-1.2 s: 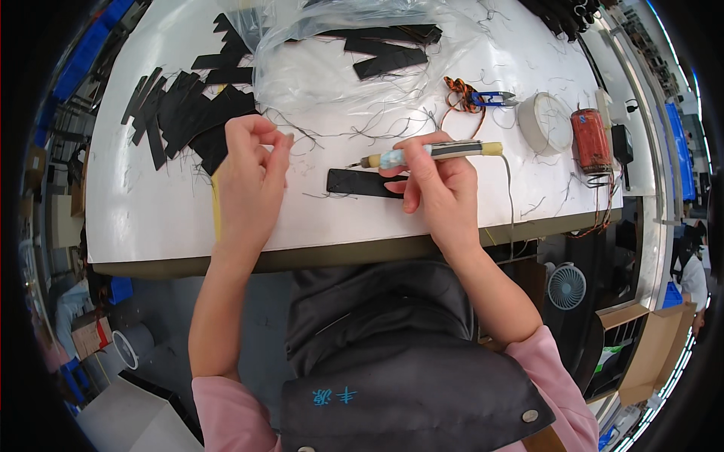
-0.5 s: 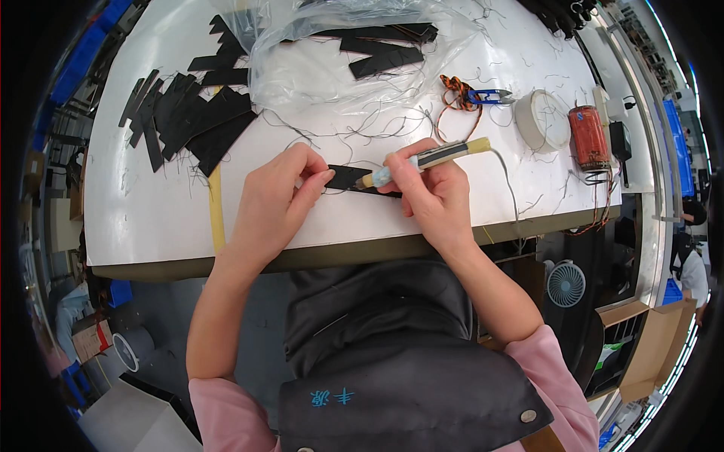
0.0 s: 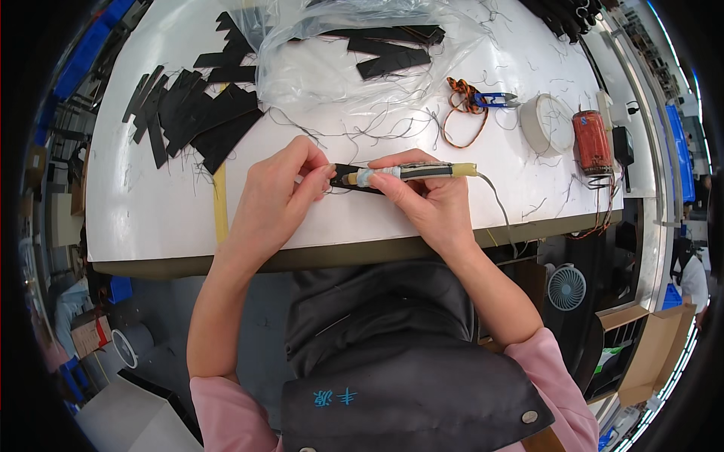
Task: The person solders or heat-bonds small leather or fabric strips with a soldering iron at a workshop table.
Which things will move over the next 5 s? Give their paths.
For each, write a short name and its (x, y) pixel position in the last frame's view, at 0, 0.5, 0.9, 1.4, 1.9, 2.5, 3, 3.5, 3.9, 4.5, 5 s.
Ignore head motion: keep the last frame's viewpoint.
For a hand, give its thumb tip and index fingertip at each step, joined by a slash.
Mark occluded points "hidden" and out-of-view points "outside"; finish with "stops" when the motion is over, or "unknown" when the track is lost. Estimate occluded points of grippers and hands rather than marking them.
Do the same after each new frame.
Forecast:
soldering iron with taped handle: (405, 173) (413, 167) (429, 161) (423, 160) (466, 165) (421, 173) (418, 173) (418, 182) (420, 179) (409, 171) (400, 179)
black fabric strip: (369, 181) (369, 182) (375, 182) (374, 180) (373, 169) (366, 208) stops
left hand: (322, 168)/(320, 172) (313, 168)/(311, 158) (337, 185)/(334, 181) (338, 174)/(331, 168) (336, 195)/(322, 175) (331, 198)/(328, 189) (326, 193)/(321, 190) (323, 256)/(340, 228) (321, 260)/(337, 232) (333, 264)/(345, 232) (335, 265)/(340, 235)
right hand: (373, 178)/(374, 175) (380, 171)/(381, 173) (408, 150)/(404, 162) (394, 156)/(398, 163) (465, 147)/(445, 157) (398, 165)/(396, 178) (391, 169)/(393, 175) (384, 183)/(390, 191) (387, 178)/(392, 188) (378, 168)/(382, 177) (365, 185)/(373, 186)

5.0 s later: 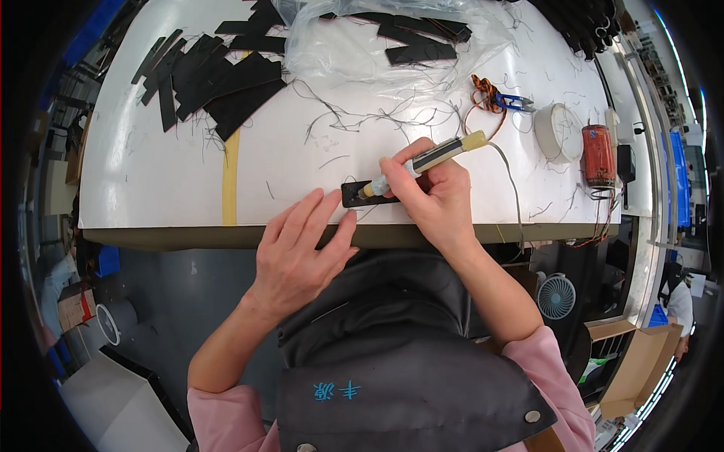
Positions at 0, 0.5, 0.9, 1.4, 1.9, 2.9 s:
soldering iron with taped handle: (419, 166) (418, 168) (423, 165) (424, 161) (418, 164) (519, 158)
black fabric strip: (380, 192) (379, 193) (380, 193) (382, 195) (379, 196) (410, 53)
left hand: (341, 248)/(351, 217) (341, 252)/(351, 218) (323, 247)/(332, 216) (311, 203)/(343, 175) (309, 205)/(334, 173) (387, 69)/(382, 49)
right hand: (383, 168)/(390, 171) (382, 168)/(388, 182) (388, 162)/(391, 168) (393, 157)/(396, 162) (384, 161)/(389, 165) (520, 144)/(506, 143)

